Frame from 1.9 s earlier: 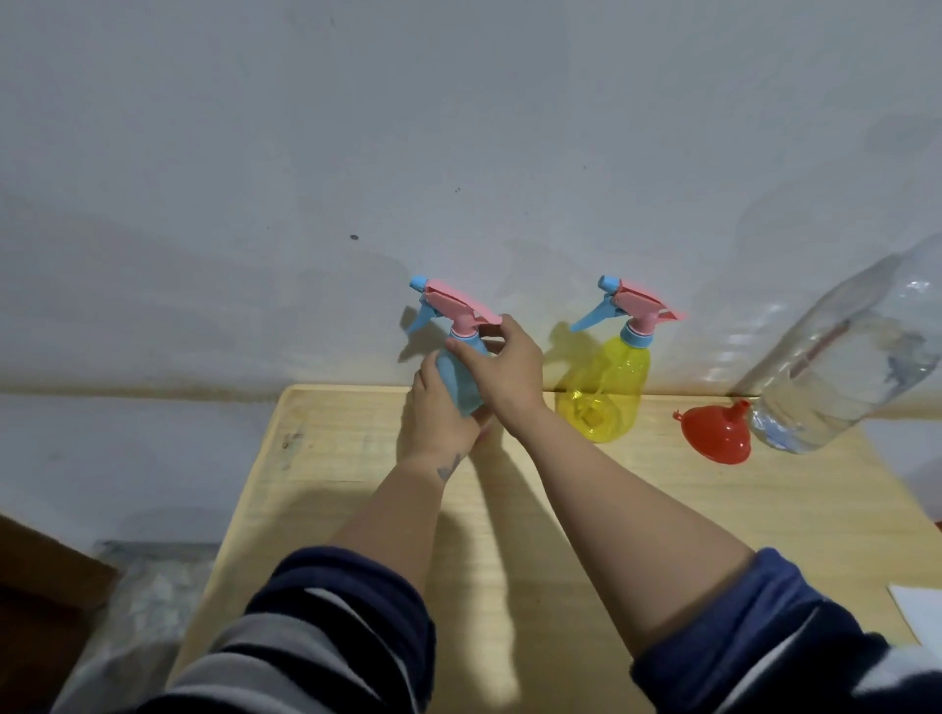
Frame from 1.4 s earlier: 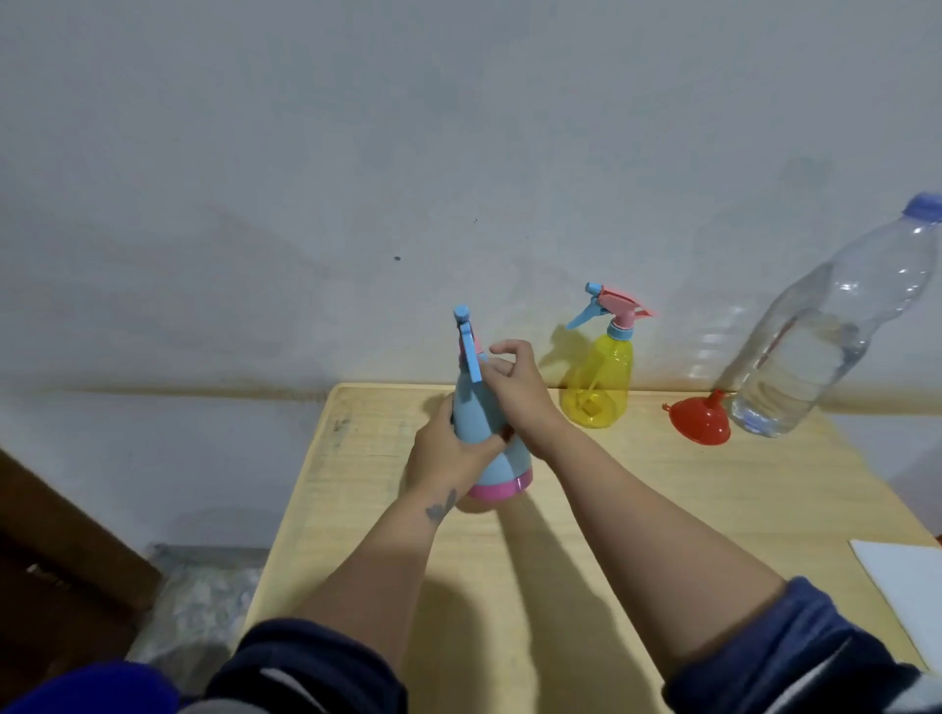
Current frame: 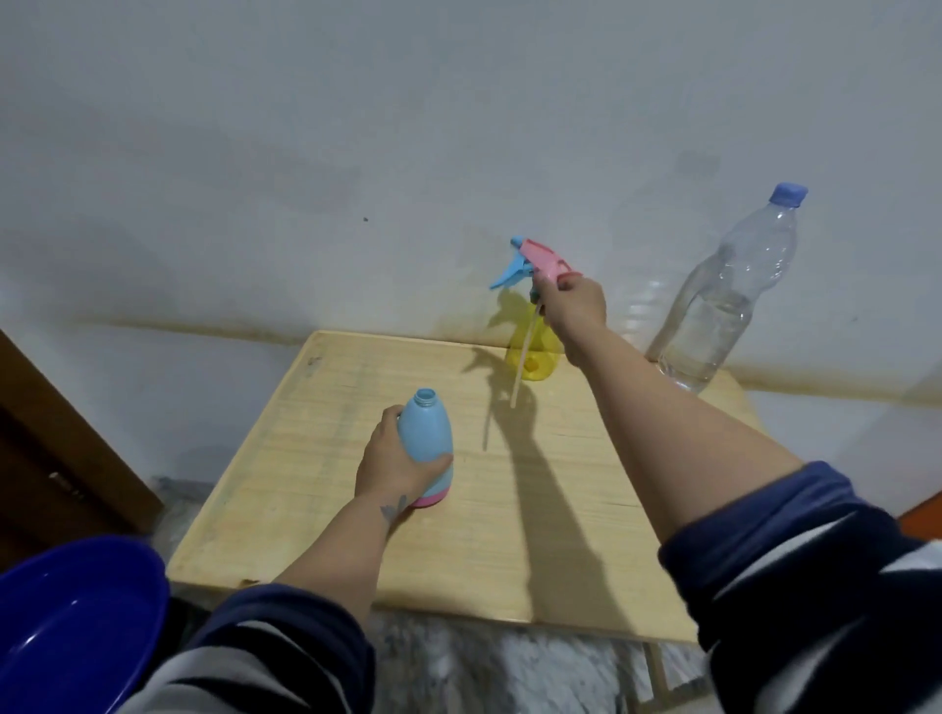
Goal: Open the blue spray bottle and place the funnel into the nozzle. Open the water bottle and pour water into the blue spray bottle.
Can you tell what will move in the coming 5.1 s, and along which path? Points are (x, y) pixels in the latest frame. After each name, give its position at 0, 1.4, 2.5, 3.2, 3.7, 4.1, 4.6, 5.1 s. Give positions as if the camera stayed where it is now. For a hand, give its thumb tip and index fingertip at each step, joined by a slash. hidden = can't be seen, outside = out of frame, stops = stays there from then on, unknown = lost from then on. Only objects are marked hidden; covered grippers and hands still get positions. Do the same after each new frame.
pink and blue spray head with tube: (539, 262) (496, 437) stops
red funnel: hidden (622, 374) (543, 402) (442, 384) (416, 394) (414, 385) stops
left hand: (452, 455)/(409, 411) (449, 468)/(413, 416) (445, 472)/(414, 416) (444, 471)/(415, 416) (442, 467)/(414, 419) (430, 492)/(393, 393) (415, 327)/(428, 306) (645, 355)/(639, 327)
right hand: (533, 273)/(531, 293) (607, 388)/(635, 376) (543, 372)/(554, 383) (391, 353)/(437, 348) (358, 369)/(417, 359) (443, 329)/(464, 377) (535, 365)/(549, 378) (742, 331)/(741, 340)

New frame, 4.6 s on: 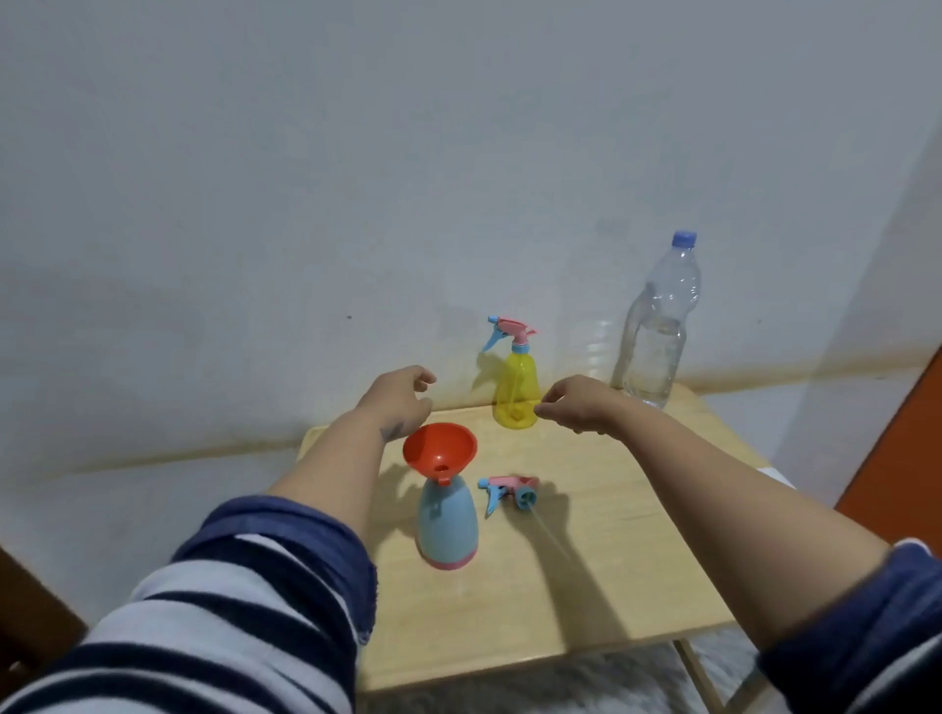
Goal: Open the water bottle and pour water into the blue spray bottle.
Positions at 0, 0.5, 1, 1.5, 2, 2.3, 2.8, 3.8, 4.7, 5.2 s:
clear plastic water bottle: (662, 324) (662, 324) (662, 317) (657, 324) (662, 380) (664, 414) (655, 418) stops
blue water bottle cap: (683, 238) (683, 238) (676, 244) (672, 242) (683, 277) (683, 308) (691, 308) (690, 311) (711, 518) (706, 527)
left hand: (425, 401)/(431, 381) (614, 383)/(602, 361) (687, 362)/(636, 337) (680, 371)/(644, 349) (691, 443)/(639, 402) (693, 479)/(640, 436) (689, 485)/(635, 438) stops
right hand: (537, 408)/(549, 417) (682, 347)/(683, 354) (656, 326)/(673, 310) (649, 331)/(662, 315) (653, 394)/(670, 366) (653, 433)/(671, 398) (685, 311)/(695, 299) (685, 311)/(680, 309) (715, 517)/(714, 512) (686, 424)/(697, 395)

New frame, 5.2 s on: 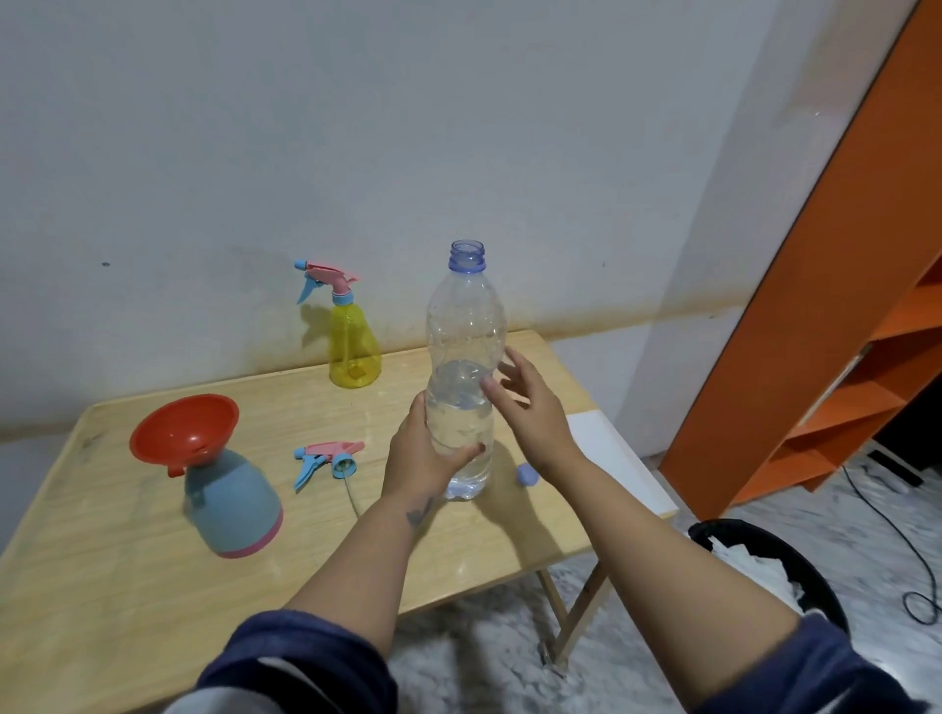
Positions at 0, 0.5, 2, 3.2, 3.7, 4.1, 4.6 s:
blue spray bottle: (233, 502) (233, 502) (252, 497) stops
clear plastic water bottle: (464, 371) (458, 372) (351, 545) (359, 524) (369, 518) stops
left hand: (487, 446)/(444, 393) (373, 456)/(341, 416) (239, 471)/(210, 447) (241, 483)/(213, 451) stops
right hand: (477, 380)/(503, 347) (421, 389)/(459, 345) (312, 536)/(316, 419) (312, 521)/(303, 408) (324, 516)/(311, 410) stops

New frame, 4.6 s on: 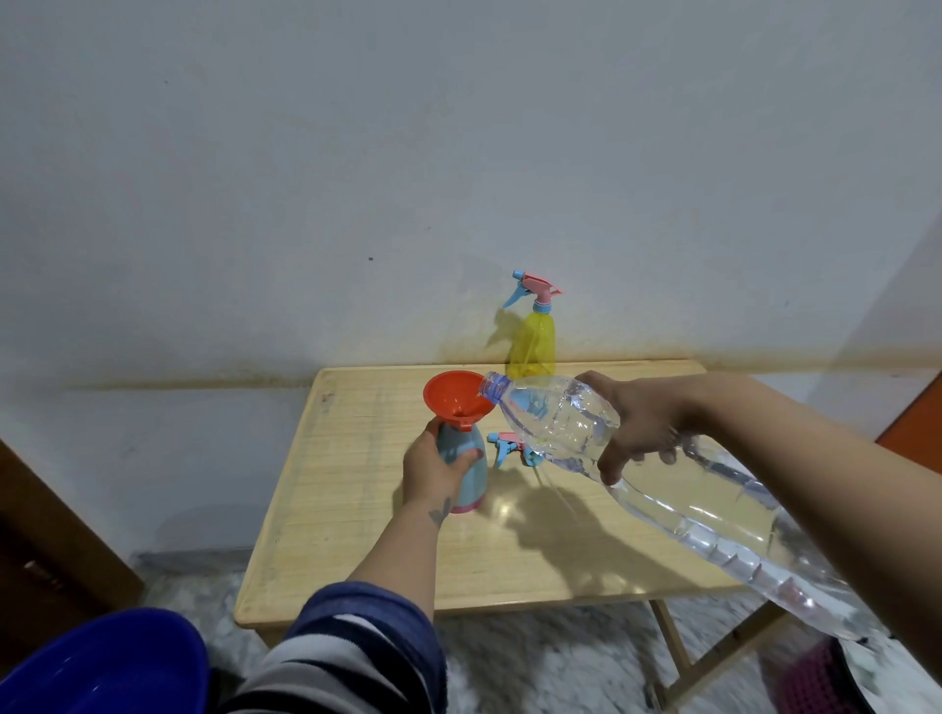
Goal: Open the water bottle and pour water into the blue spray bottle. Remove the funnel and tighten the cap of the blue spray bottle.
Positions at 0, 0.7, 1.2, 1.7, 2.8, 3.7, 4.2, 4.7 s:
red funnel: (459, 397) (459, 397) (459, 397) (459, 397) (459, 397) (534, 375) (609, 427) (565, 431)
clear plastic water bottle: (670, 487) (659, 440) (697, 357) (730, 345) (700, 348) stops
right hand: (603, 482)/(569, 393) (600, 433)/(577, 341) (656, 355)/(703, 287) (687, 349)/(748, 303) (529, 474)/(544, 426) (521, 386)/(570, 354) (592, 456)/(619, 451) (546, 410)/(562, 390)

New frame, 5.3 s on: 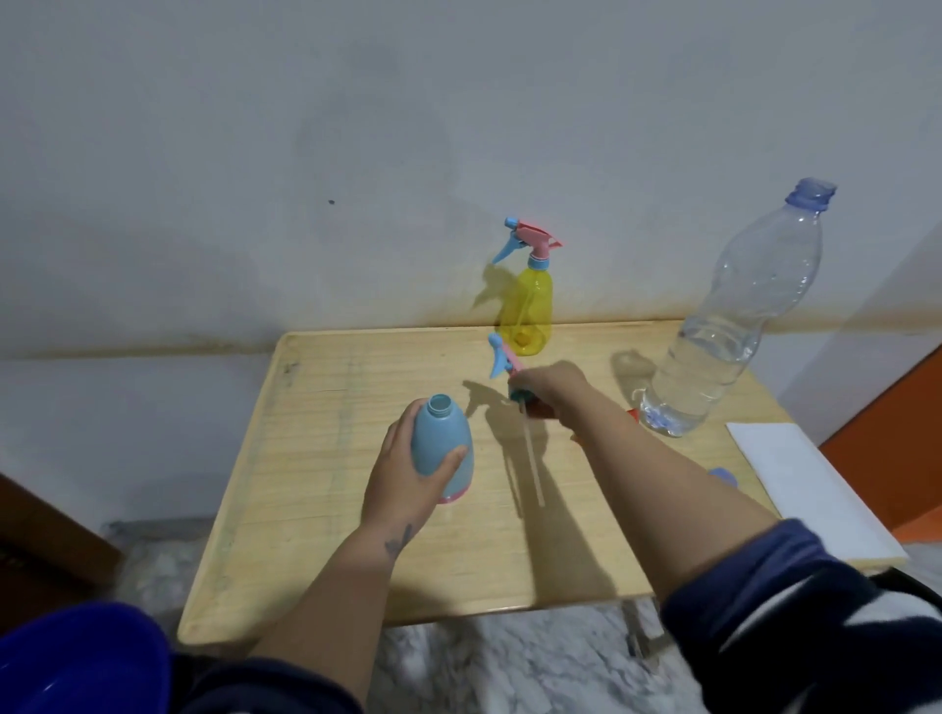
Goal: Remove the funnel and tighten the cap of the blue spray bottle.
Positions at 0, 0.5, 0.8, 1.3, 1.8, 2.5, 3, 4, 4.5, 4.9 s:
pink and blue spray head with tube: (509, 362) (464, 231) (451, 280) (442, 390) (439, 389) (434, 374) (449, 372) (450, 383) (454, 379) (469, 372)
left hand: (464, 444)/(427, 397) (460, 443)/(424, 395) (462, 443)/(424, 395) (463, 445)/(436, 397) (461, 445)/(430, 401) (463, 452)/(435, 413) (468, 453)/(439, 404) (465, 491)/(418, 425) (467, 478)/(431, 424) (474, 482)/(430, 425)
right hand: (510, 398)/(517, 397) (455, 259)/(448, 263) (447, 289)/(440, 294) (442, 400)/(434, 382) (439, 408)/(431, 389) (407, 413)/(437, 394) (430, 409)/(429, 391) (414, 409)/(449, 398) (418, 409)/(445, 406) (444, 400)/(464, 400)

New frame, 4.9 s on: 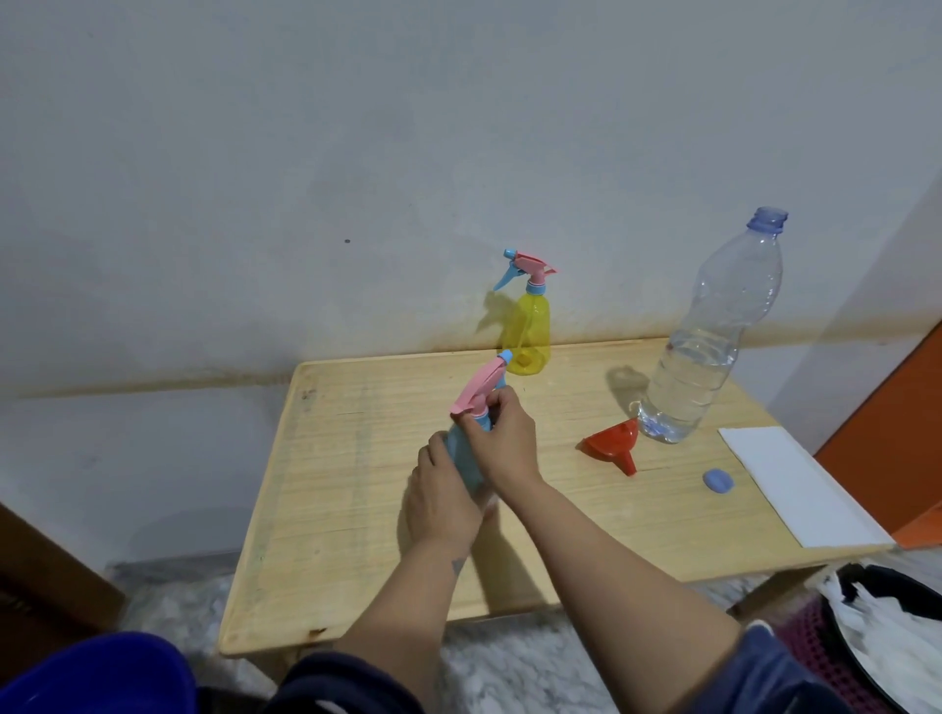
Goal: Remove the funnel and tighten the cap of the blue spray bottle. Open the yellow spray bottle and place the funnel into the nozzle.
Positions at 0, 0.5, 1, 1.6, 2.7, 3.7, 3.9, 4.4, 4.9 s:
blue spray bottle: (469, 456) (545, 518) (634, 611) (632, 633) (571, 535) (446, 344) (431, 331) stops
pink and blue spray head with tube: (481, 386) (550, 399) (576, 480) (561, 496) (560, 400) (447, 285) (425, 285) (414, 287) (414, 286)
left hand: (490, 488)/(446, 437) (543, 540)/(519, 456) (454, 543)/(438, 526) (436, 534)/(419, 515) (486, 531)/(490, 488) (464, 376)/(435, 348) (452, 360)/(420, 333) (446, 371)/(410, 346) (497, 365)/(474, 355)
right hand: (460, 410)/(479, 410) (523, 401)/(537, 422) (544, 465)/(552, 496) (530, 478)/(535, 506) (536, 377)/(522, 405) (430, 345)/(457, 321) (421, 334)/(439, 306) (416, 338)/(440, 307) (525, 327)/(543, 319)

